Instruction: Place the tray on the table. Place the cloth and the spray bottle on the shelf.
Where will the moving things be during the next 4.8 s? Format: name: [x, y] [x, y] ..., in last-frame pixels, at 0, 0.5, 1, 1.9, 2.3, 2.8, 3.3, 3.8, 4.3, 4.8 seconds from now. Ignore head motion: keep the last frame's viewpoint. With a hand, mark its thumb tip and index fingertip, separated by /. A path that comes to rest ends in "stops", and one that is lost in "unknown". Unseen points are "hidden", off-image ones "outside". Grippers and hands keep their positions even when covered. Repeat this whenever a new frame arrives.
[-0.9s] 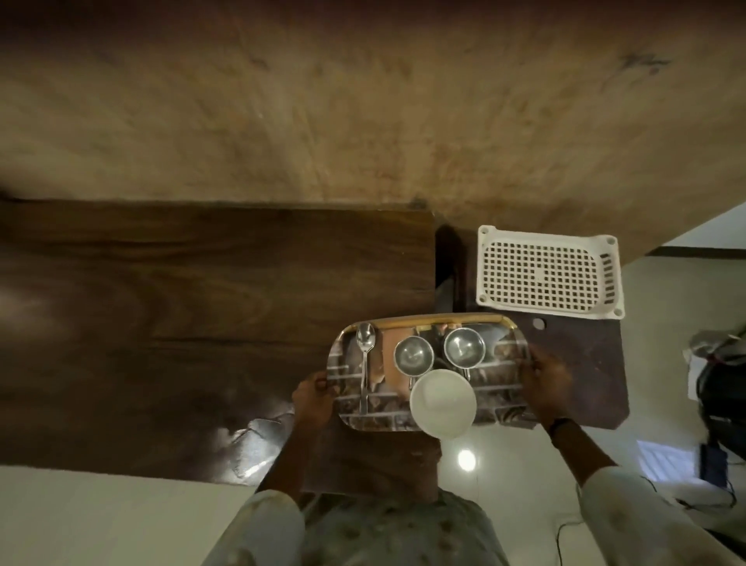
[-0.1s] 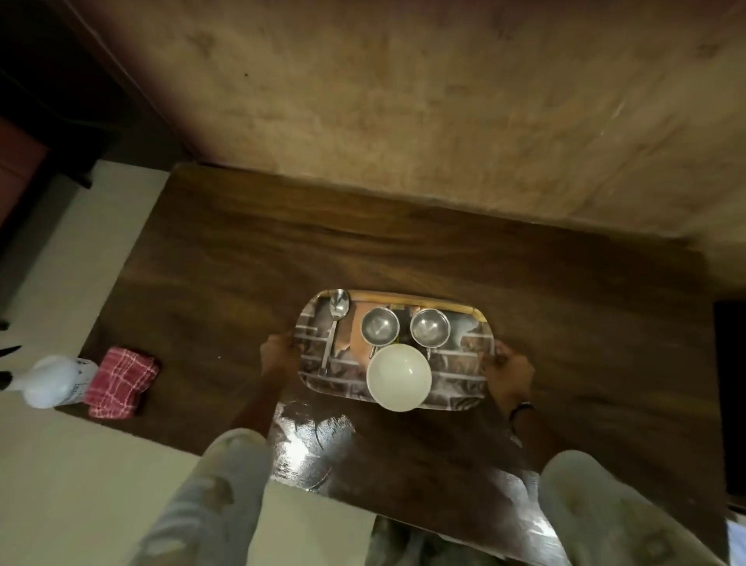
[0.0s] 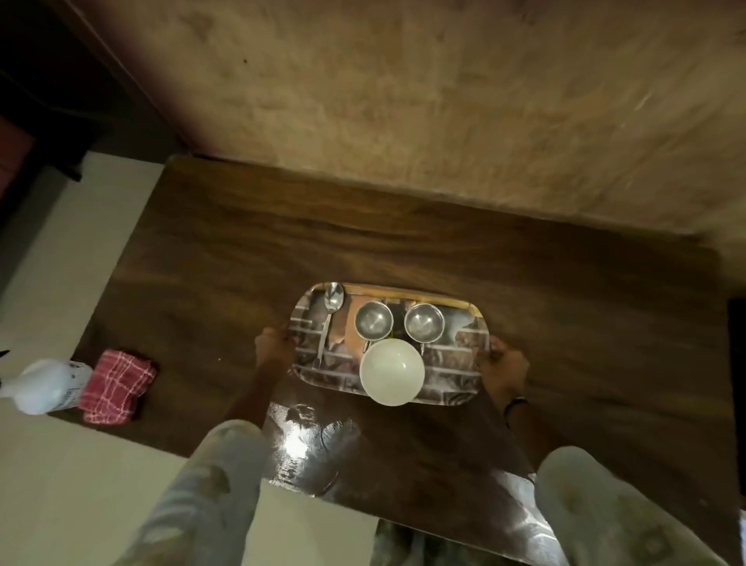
patterned tray with bowl, cups and spoon: [388, 344] [375, 318] stops
white spray bottle with black trigger: [44, 386] [44, 386] [44, 386] [44, 386] [44, 386] [53, 379] [48, 411] [135, 428] [389, 450] [668, 439]
red checkered cloth: [117, 386] [117, 386] [117, 386] [117, 386] [117, 386] [115, 385] [129, 437] [205, 447] [486, 466] outside
left hand: [288, 343]/[290, 337] [283, 301]/[286, 299] [286, 310]/[288, 303] [232, 423]/[219, 413] [40, 444]/[2, 445] [23, 378]/[12, 371] [20, 405]/outside [107, 435]/[93, 423] [415, 485]/[387, 449] outside/[704, 434]
right hand: [479, 349]/[483, 341] [459, 335]/[460, 327] [459, 334]/[461, 327] [385, 387]/[385, 373] [180, 403]/[191, 388] [100, 386]/[154, 373] [114, 444]/[158, 408] [189, 454]/[214, 438] [491, 474]/[482, 443] outside

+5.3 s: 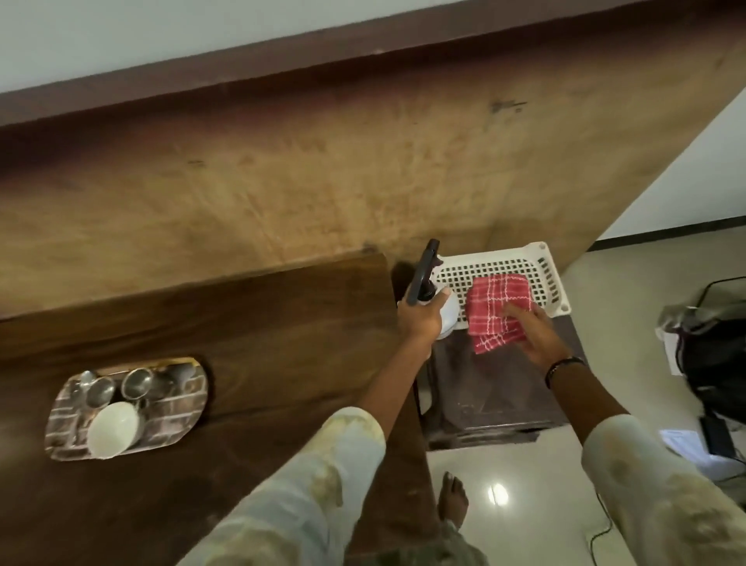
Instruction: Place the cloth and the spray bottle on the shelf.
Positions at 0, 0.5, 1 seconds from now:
white spray bottle with black trigger: [435, 302] [462, 281] [467, 281]
red checkered cloth: [498, 310] [511, 283] [512, 286]
left hand: [449, 290]/[430, 287] [479, 273]/[459, 273] [479, 283]/[464, 270]
right hand: [500, 307]/[502, 295] [514, 282]/[515, 274] [520, 286]/[541, 275]

